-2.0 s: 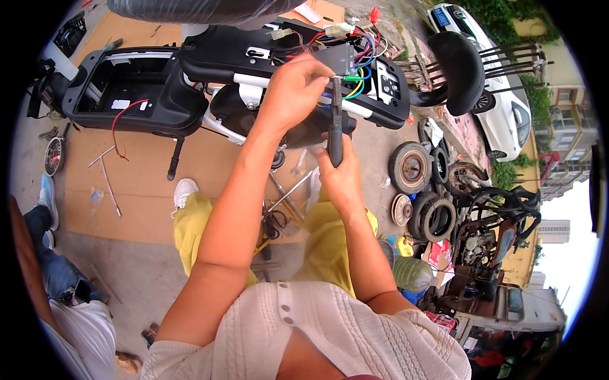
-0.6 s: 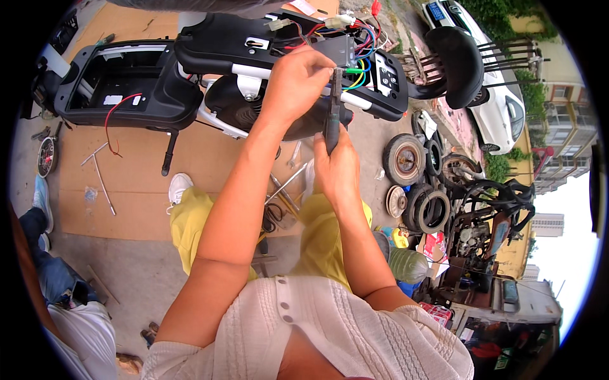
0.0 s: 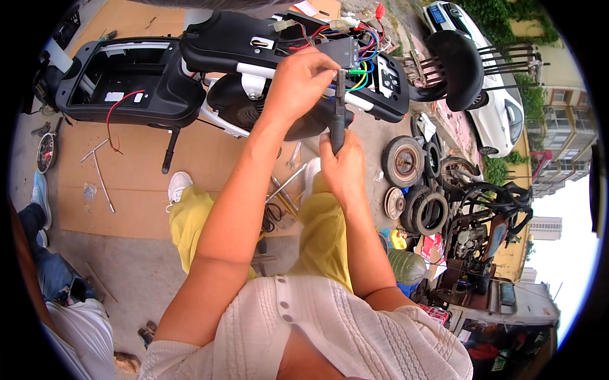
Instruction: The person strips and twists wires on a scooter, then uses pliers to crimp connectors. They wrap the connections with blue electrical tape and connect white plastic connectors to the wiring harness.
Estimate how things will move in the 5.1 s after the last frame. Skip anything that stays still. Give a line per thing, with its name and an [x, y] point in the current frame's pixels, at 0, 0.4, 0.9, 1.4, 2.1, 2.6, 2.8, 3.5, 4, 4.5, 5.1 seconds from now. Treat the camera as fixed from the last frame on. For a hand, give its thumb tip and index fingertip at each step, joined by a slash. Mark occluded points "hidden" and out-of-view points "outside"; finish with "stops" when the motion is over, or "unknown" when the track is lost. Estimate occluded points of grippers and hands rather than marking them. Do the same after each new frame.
black-handled pliers: [339, 110] [338, 110] [337, 112] [333, 109] [339, 129] [349, 129] [348, 129] [356, 127] [355, 126] [347, 122] [341, 115]
right hand: [324, 137]/[334, 134] [321, 133]/[329, 134] [321, 136]/[327, 136] [321, 134]/[327, 132] [326, 140]/[324, 153] [336, 140]/[337, 151] [337, 142]/[334, 151] [347, 135]/[342, 149] [345, 138]/[343, 150] [337, 138]/[339, 147] [332, 131]/[332, 131]

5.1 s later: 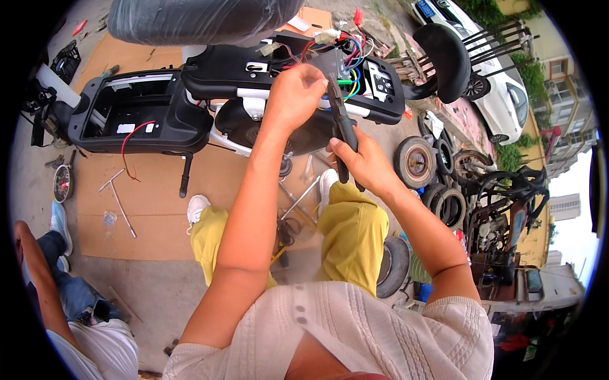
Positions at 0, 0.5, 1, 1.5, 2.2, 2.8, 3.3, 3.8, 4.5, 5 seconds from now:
right hand: [334, 141]/[335, 141] [331, 130]/[327, 136] [332, 132]/[328, 137] [333, 130]/[322, 130] [329, 135]/[330, 131] [327, 137]/[326, 127] [325, 134]/[325, 128] [328, 136]/[325, 126] [328, 134]/[327, 131] [327, 135]/[332, 128]

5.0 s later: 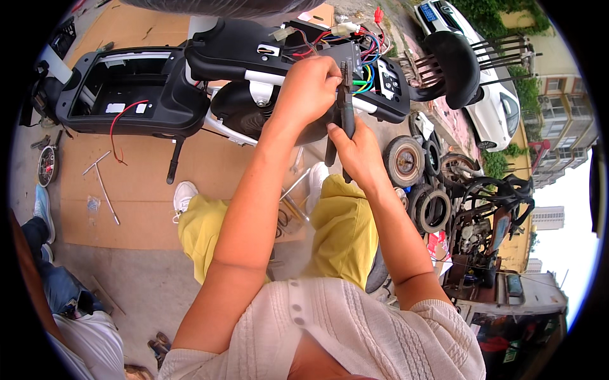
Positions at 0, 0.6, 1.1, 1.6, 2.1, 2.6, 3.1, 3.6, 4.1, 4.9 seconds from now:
black-handled pliers: [344, 114] [343, 114] [341, 112] [337, 108] [334, 153] [291, 223] stops
green wire with crimp connector: [359, 83] [358, 82] [356, 83] [353, 82] [348, 80] [344, 78] [339, 76] [349, 81] [346, 78] [342, 80]
left hand: [336, 80]/[334, 75] [336, 79]/[333, 75] [334, 79]/[331, 76] [330, 79]/[328, 77] [326, 69]/[325, 69] [324, 69]/[324, 60] [320, 76]/[321, 71] [328, 79]/[327, 73] [320, 77]/[321, 75] [318, 78]/[317, 78]
right hand: [332, 128]/[337, 120] [331, 126]/[330, 121] [327, 125]/[328, 123] [324, 126]/[324, 125] [326, 172]/[316, 149] [282, 226]/[289, 232] [284, 205]/[285, 204] [361, 86]/[366, 73] [359, 84]/[361, 76] [356, 87]/[358, 77]

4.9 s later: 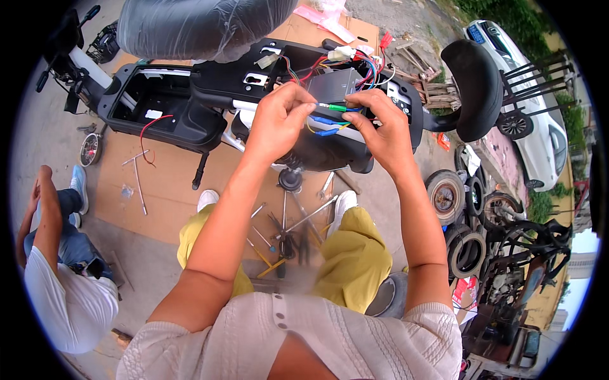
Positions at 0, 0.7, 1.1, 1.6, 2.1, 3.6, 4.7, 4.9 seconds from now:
green wire with crimp connector: [336, 107] [327, 106] [325, 105] [325, 105] [322, 103] hidden hidden hidden
roll of blue electrical tape: hidden hidden hidden hidden outside [294, 321] [290, 338] [285, 339]
left hand: [310, 105]/[309, 105] [312, 106]/[313, 106] [312, 105]/[312, 107] [313, 107]/[314, 105] [307, 106]/[313, 99] [281, 315]/[273, 279] [277, 310]/[291, 306] [273, 310]/[285, 304]
right hand: [352, 115]/[353, 103] [335, 111]/[336, 104] [334, 111]/[336, 105] [334, 110]/[336, 105] [317, 68]/[317, 52] [317, 298]/[311, 285] [291, 309]/[295, 301] [290, 312]/[294, 304]

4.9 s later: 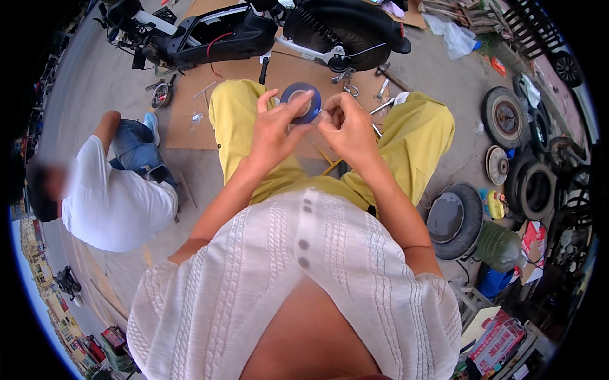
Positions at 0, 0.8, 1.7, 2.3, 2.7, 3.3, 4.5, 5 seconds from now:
roll of blue electrical tape: [301, 103] [299, 98] [298, 96] [293, 95] [291, 92] [295, 89] [298, 89] [297, 95]
left hand: [309, 127]/[311, 93] [311, 121]/[317, 88] [311, 121]/[317, 85] [309, 117]/[300, 77] [309, 116]/[304, 77] [310, 114]/[305, 71] [312, 114]/[300, 69] [308, 118]/[307, 76]
right hand: [322, 118]/[326, 109] [320, 111]/[327, 102] [319, 112]/[327, 105] [317, 105]/[320, 95] [315, 105]/[317, 98] [316, 102]/[318, 95] [316, 102]/[319, 92] [316, 108]/[319, 97]

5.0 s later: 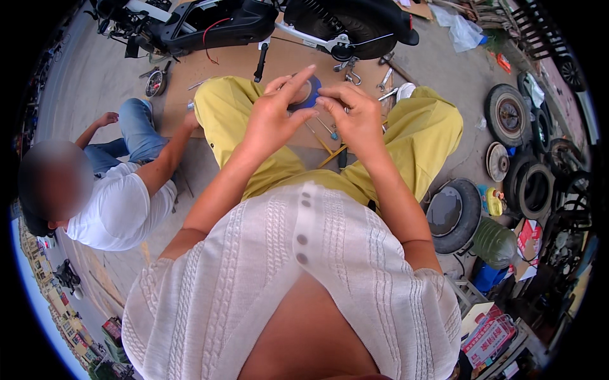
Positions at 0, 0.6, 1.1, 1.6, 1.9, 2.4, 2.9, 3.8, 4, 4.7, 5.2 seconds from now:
roll of blue electrical tape: [302, 92] [300, 96] [301, 100] [295, 102] [297, 106] [299, 111] [311, 103] [294, 98] [284, 85] [276, 55] [293, 102]
left hand: [311, 113]/[311, 69] [307, 119]/[312, 77] [309, 119]/[310, 77] [305, 108]/[306, 78] [306, 113]/[309, 81] [310, 117]/[317, 88] [324, 110]/[329, 82] [307, 100]/[311, 87] [297, 87]/[303, 84] [277, 61]/[279, 57] [304, 116]/[306, 109]
right hand: [320, 103]/[323, 92] [321, 101]/[320, 99] [323, 98]/[325, 96] [331, 91]/[328, 93] [326, 97]/[329, 89] [337, 94]/[341, 81] [332, 102]/[336, 89] [362, 83]/[368, 70] [372, 81]/[378, 70] [363, 83]/[358, 82] [305, 130]/[316, 119]

